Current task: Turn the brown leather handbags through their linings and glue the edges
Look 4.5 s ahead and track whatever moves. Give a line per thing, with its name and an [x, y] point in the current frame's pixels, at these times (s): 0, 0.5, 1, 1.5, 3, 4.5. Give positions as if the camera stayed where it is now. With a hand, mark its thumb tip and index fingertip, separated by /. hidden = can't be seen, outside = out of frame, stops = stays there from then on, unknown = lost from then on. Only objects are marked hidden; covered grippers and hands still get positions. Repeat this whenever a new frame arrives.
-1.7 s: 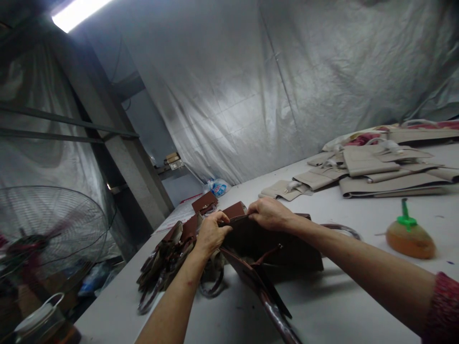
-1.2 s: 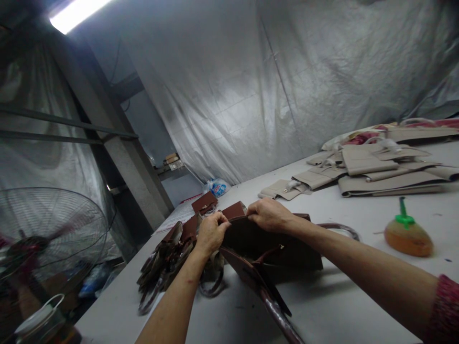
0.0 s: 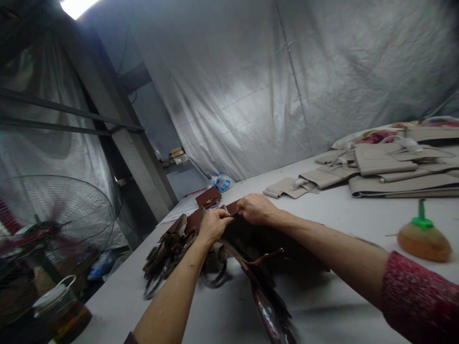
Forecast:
brown leather handbag with olive lining: [264, 254] [268, 254] [271, 253] [273, 253] [273, 273] [275, 275]
left hand: [233, 219]/[234, 221] [238, 215]/[238, 221] [220, 237]/[214, 226] [221, 242]/[221, 228] [233, 247]/[237, 237] [229, 243]/[229, 249]

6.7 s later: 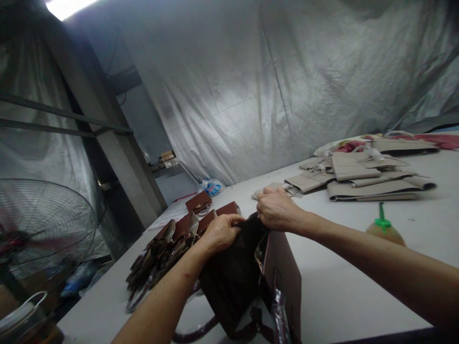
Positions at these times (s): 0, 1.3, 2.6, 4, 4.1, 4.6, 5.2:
brown leather handbag with olive lining: [252, 275] [255, 265] [265, 257] [267, 267] [267, 267] [273, 271] [277, 271]
right hand: [263, 214]/[265, 219] [276, 230]/[265, 208] [274, 215]/[271, 213] [256, 209]/[260, 214] [249, 210]/[254, 215] [255, 213]/[256, 217] [253, 215]/[248, 215]

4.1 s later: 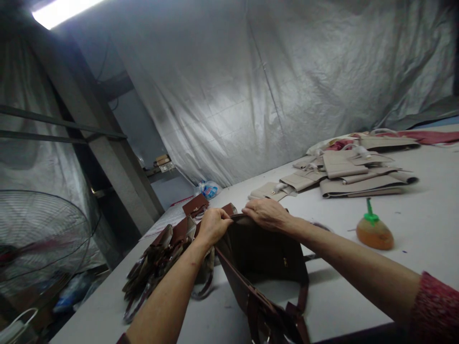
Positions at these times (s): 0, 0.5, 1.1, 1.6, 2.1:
brown leather handbag with olive lining: [263, 268] [269, 270] [272, 270] stops
left hand: [231, 221]/[230, 223] [226, 236]/[226, 224] [230, 231]/[232, 224] [232, 232]/[234, 225] [231, 228]/[231, 227]
right hand: [244, 212]/[249, 216] [250, 214]/[251, 218] [248, 216]/[242, 217] [234, 220]/[235, 224] [236, 209]/[235, 211]

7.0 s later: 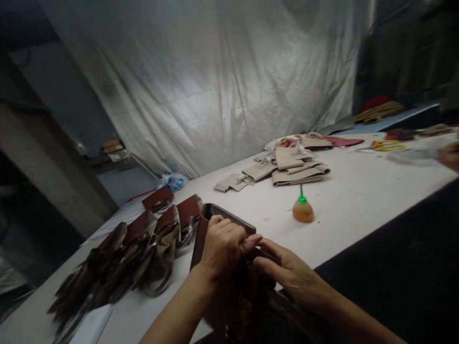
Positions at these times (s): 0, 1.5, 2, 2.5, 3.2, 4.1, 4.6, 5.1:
brown leather handbag with olive lining: [228, 272] hidden [147, 177] [168, 197] stops
brown leather handbag with olive lining: [188, 214] [188, 214] [188, 214] [188, 214] [192, 212] [233, 240] [228, 234] [227, 237]
left hand: [259, 235]/[241, 244] [195, 298]/[197, 288] unknown

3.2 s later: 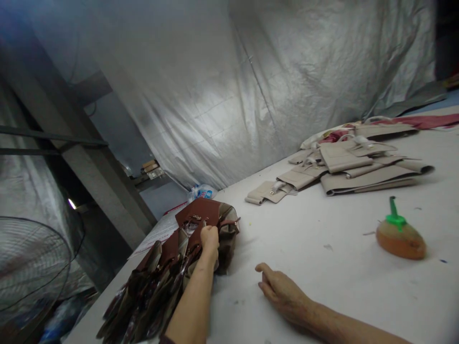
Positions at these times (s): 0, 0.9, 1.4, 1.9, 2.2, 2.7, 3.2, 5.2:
brown leather handbag with olive lining: [225, 233] [291, 293] [282, 281] [279, 284] [263, 287] [262, 304] [266, 302] [266, 301]
left hand: [217, 227]/[216, 229] [235, 294]/[235, 308] [248, 309]/[257, 300] [239, 343]/[252, 326] [216, 331]/[225, 314] outside/[222, 328] outside/[227, 332] [217, 309]/[215, 305]
right hand: [263, 284]/[256, 272] [353, 274]/[329, 253] unknown

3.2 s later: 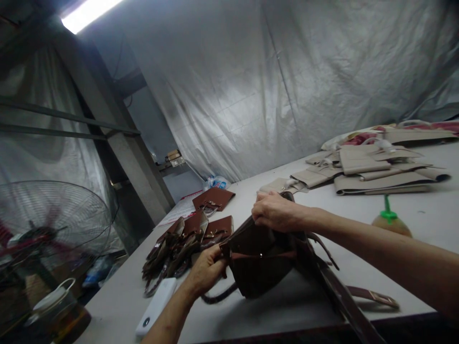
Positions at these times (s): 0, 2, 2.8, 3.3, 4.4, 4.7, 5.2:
left hand: [231, 261]/[240, 257] [236, 242]/[234, 243] [233, 244]/[234, 246] [233, 245]/[235, 247] [236, 250]/[237, 251] [235, 245]/[236, 247] [232, 236]/[232, 245]
right hand: [258, 222]/[260, 226] [256, 219]/[258, 224] [229, 238]/[234, 244] [228, 241]/[234, 244] [239, 240]/[235, 246] [235, 220]/[232, 222] [264, 208]/[267, 210]

